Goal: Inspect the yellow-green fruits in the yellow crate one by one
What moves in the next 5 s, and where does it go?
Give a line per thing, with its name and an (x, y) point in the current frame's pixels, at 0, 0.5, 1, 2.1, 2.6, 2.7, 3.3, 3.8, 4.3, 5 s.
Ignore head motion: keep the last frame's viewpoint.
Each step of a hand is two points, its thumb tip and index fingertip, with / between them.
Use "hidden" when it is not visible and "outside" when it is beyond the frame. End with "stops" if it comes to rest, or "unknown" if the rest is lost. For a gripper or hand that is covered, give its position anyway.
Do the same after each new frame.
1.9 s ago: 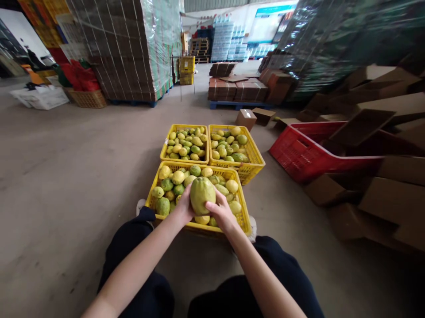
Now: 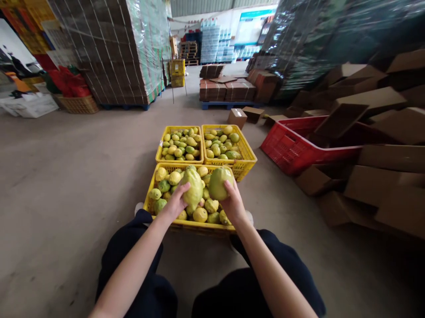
large bumpy pale green fruit: (192, 186) (183, 187) (181, 187) (156, 185) (182, 196) (189, 206) (235, 128) hidden hidden hidden
large smooth green fruit: (220, 183) (217, 189) (208, 191) hidden hidden hidden hidden hidden hidden hidden
left hand: (191, 181)/(196, 176) (176, 178)/(183, 168) (174, 174)/(182, 165) (150, 175)/(159, 169) (180, 189)/(185, 187) (186, 197)/(190, 196) (222, 128)/(220, 126) (191, 217)/(187, 219) (184, 213)/(184, 210) (182, 195)/(182, 191)
right hand: (223, 180)/(223, 174) (224, 179)/(214, 174) (213, 182)/(206, 175) (201, 165)/(201, 164) (218, 178)/(219, 174) (223, 177)/(224, 173) (263, 176)/(266, 172) (253, 176)/(255, 173) (220, 191)/(218, 186) (211, 185)/(213, 177)

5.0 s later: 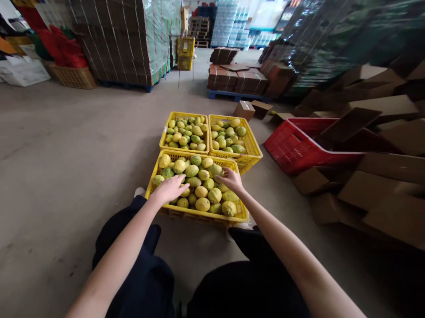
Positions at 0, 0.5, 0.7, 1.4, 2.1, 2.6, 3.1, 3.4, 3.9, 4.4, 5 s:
pale green oval fruit: hidden (176, 181) (168, 175) (174, 172) (189, 173) (193, 177) (192, 170) (197, 169) (212, 189) (198, 179) (205, 182)
large wrinkled yellow fruit: (201, 192) (201, 192) (201, 192) (217, 157) (217, 172) (215, 178) (211, 178) (216, 178) (230, 175) (219, 183) (226, 184)
left hand: (189, 184)/(188, 180) (168, 169)/(182, 166) (155, 167)/(167, 161) (164, 164)/(172, 160) (185, 159)/(196, 159) (189, 165)/(200, 161) (184, 164)/(194, 161) (191, 161)/(198, 162) (222, 196)/(212, 186) (204, 177)/(200, 171) (214, 193)/(210, 173)
right hand: (217, 176)/(219, 169) (195, 174)/(196, 174) (197, 190)/(199, 185) (221, 158)/(218, 161) (224, 164)/(217, 164) (222, 170)/(212, 169) (218, 167)/(212, 166) (223, 168)/(220, 168) (241, 167)/(235, 165) (226, 174)/(221, 173) (229, 184)/(224, 171)

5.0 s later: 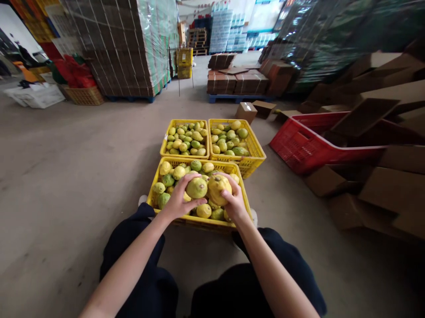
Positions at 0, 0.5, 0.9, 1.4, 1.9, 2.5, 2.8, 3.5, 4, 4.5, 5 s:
pale green oval fruit: (197, 187) (197, 187) (196, 187) (194, 191) (194, 189) (194, 189) (194, 190) (188, 191) stops
left hand: (206, 199)/(201, 178) (208, 203)/(203, 180) (207, 199)/(202, 178) (202, 192)/(199, 176) (202, 192)/(196, 176) (198, 182)/(190, 176) (196, 177)/(193, 175) (185, 174)/(188, 177) (185, 177)/(190, 178) (188, 176)/(191, 178) (189, 176)/(191, 180)
right hand: (219, 189)/(215, 176) (216, 192)/(217, 176) (216, 189)/(216, 176) (213, 189)/(211, 179) (213, 188)/(210, 179) (220, 174)/(213, 175) (219, 174)/(212, 176) (223, 172)/(216, 174) (218, 173)/(214, 175) stops

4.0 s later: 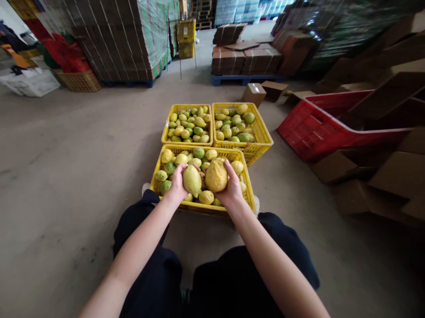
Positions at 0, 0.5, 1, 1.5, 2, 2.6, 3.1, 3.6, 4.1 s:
large wrinkled yellow fruit: (216, 176) (216, 176) (215, 177) (215, 178) (214, 178) (213, 179) (211, 182) stops
right hand: (223, 160)/(218, 161) (223, 160)/(217, 161) (220, 161)/(214, 163) (219, 162)/(213, 163) (219, 163)/(213, 163) (218, 164)/(213, 164) (214, 167)/(206, 169) stops

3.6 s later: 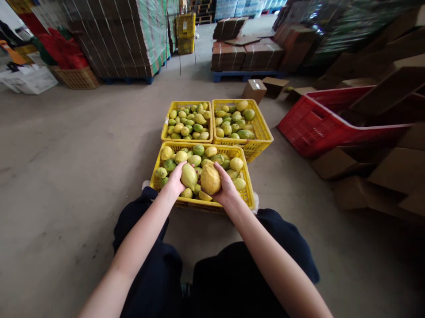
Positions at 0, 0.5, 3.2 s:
pale green oval fruit: (189, 175) (188, 173) (177, 129)
large wrinkled yellow fruit: (211, 179) (210, 180) (235, 164)
right hand: (213, 163)/(208, 167) (213, 165)/(206, 167) (254, 149)/(242, 151)

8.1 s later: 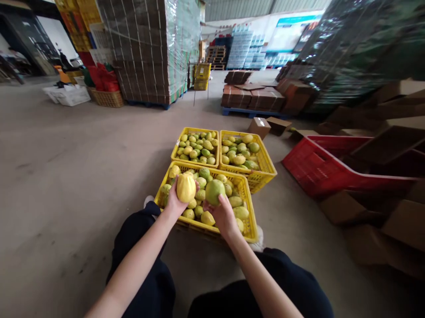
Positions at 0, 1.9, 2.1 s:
ridged bright yellow fruit: (186, 187) (201, 199) (201, 200)
darker green round fruit: (215, 192) (219, 203) (220, 205)
left hand: (180, 173)/(188, 175) (196, 187)/(203, 187) (198, 187)/(204, 190)
right hand: (219, 193)/(212, 192) (222, 191)/(221, 195) (223, 190)/(219, 199)

